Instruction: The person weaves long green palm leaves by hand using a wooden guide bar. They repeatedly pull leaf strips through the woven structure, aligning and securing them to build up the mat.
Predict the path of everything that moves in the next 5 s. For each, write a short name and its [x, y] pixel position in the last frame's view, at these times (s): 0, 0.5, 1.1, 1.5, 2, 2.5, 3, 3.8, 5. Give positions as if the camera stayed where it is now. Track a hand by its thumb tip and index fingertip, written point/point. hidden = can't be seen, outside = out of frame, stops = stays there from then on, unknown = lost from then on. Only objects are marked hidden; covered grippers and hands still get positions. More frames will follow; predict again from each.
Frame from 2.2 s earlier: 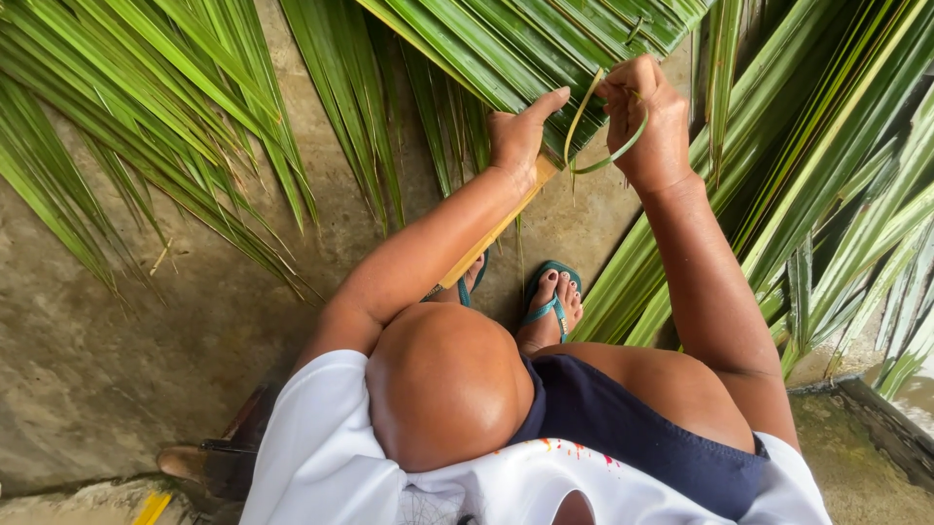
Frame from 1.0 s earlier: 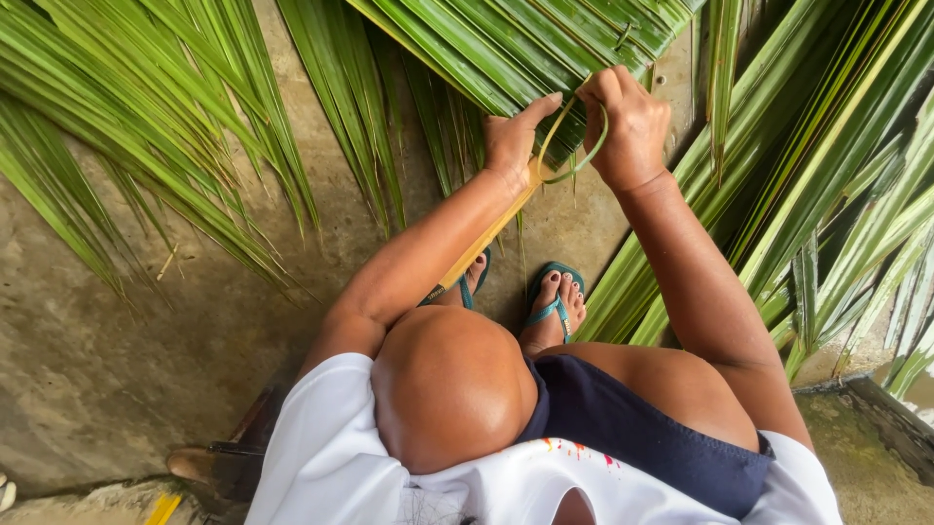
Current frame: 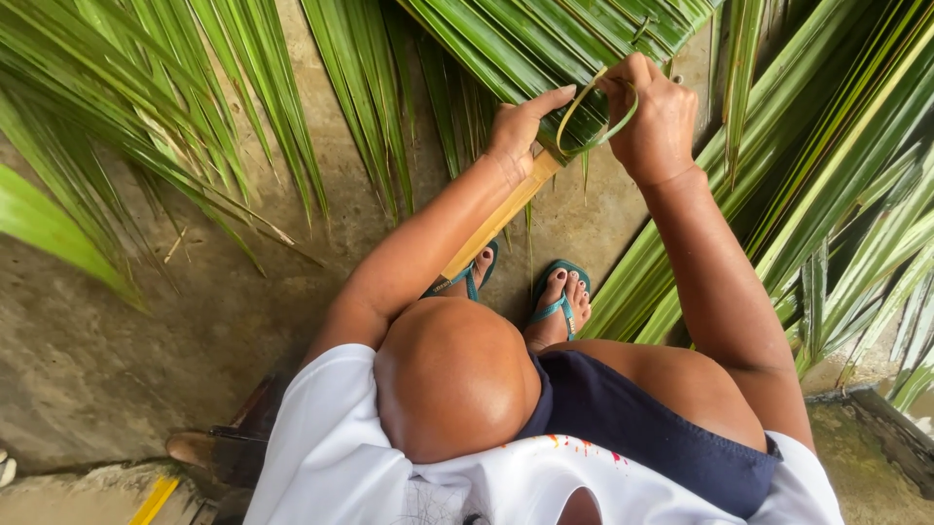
woven palm leaf mat: [558, 44] [560, 42] [561, 45] [564, 46] [566, 48] [556, 51] [545, 52] [540, 52] [534, 54]
thin palm leaf strip: [574, 149] [582, 152] [569, 164] [561, 172] [572, 157] [586, 107] [576, 92] [583, 84] [579, 74]
left hand: [572, 92]/[569, 100] [576, 91]/[573, 97] [576, 91]/[576, 98] [577, 91]/[576, 102] [579, 91]/[572, 107] [574, 87]/[564, 107] [549, 81]/[509, 133] [562, 91]/[556, 94] [557, 86]/[538, 114]
right hand: [612, 70]/[614, 89] [633, 70]/[627, 81] [625, 76]/[623, 93] [627, 81]/[615, 96] [612, 79]/[615, 87] [617, 120]/[621, 111] [564, 100]/[572, 99] [567, 102]/[590, 105] [574, 93]/[574, 106]

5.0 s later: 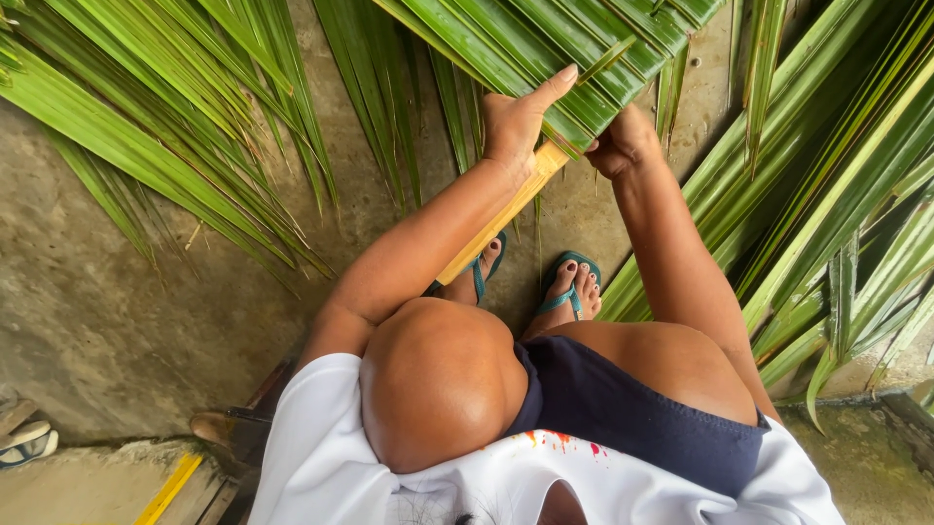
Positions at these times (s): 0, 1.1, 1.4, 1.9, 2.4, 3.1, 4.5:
woven palm leaf mat: [555, 44] [547, 53] [540, 56] [539, 59] [539, 60] [545, 55] [574, 43]
wooden guide bar: [502, 216] [502, 219] [503, 221] [502, 219] [504, 221] [509, 214] [526, 208]
thin palm leaf strip: [601, 64] [594, 77] [588, 83] [585, 81] [586, 84] [595, 82] [534, 223]
left hand: [577, 77]/[557, 106] [571, 86]/[561, 95] [568, 90]/[556, 91] [568, 89]/[555, 99] [567, 92]/[556, 99] [573, 89]/[518, 125] [597, 65]/[553, 102]
right hand: [595, 85]/[596, 98] [581, 89]/[585, 96] [579, 92]/[584, 99] [573, 96]/[578, 102] [569, 103]/[576, 109] [623, 122]/[609, 130] [468, 263]/[455, 287]

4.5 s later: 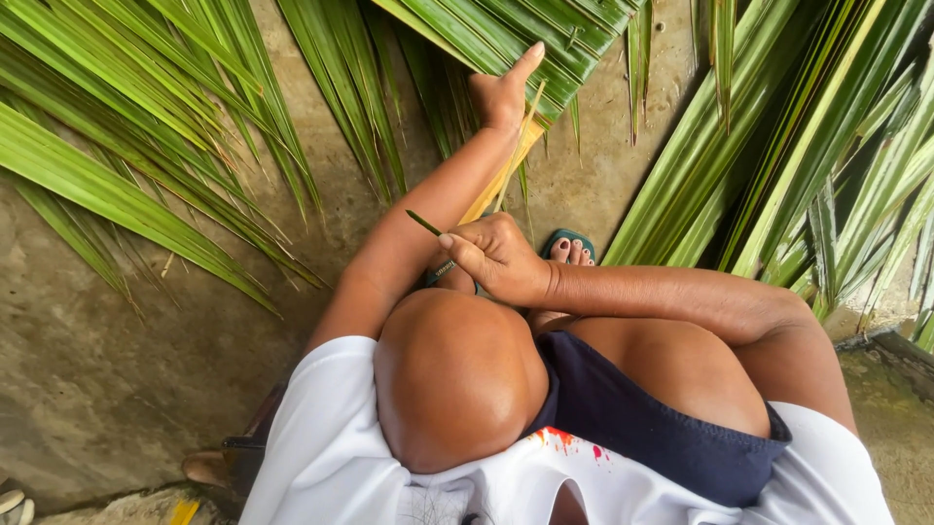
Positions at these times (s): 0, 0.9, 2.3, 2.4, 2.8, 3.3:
woven palm leaf mat: [518, 29] outside [506, 13] [509, 13] [518, 6] [546, 19]
wooden guide bar: [493, 190] [489, 181] [518, 189] [522, 180] [527, 186] [535, 214]
thin palm leaf strip: [499, 190] [505, 162] [566, 129] [568, 110] [575, 112] [584, 140]
left hand: [542, 47]/[506, 87] [513, 186]/[491, 196] [565, 150]/[544, 145] [562, 152]/[550, 142] [550, 171]/[540, 142] [509, 140]/[508, 125]
right hand: [442, 237]/[433, 266] [598, 5]/outside [739, 187]/[739, 172] [742, 177]/[747, 158] [719, 120]/[768, 115] [791, 193]/[799, 190]

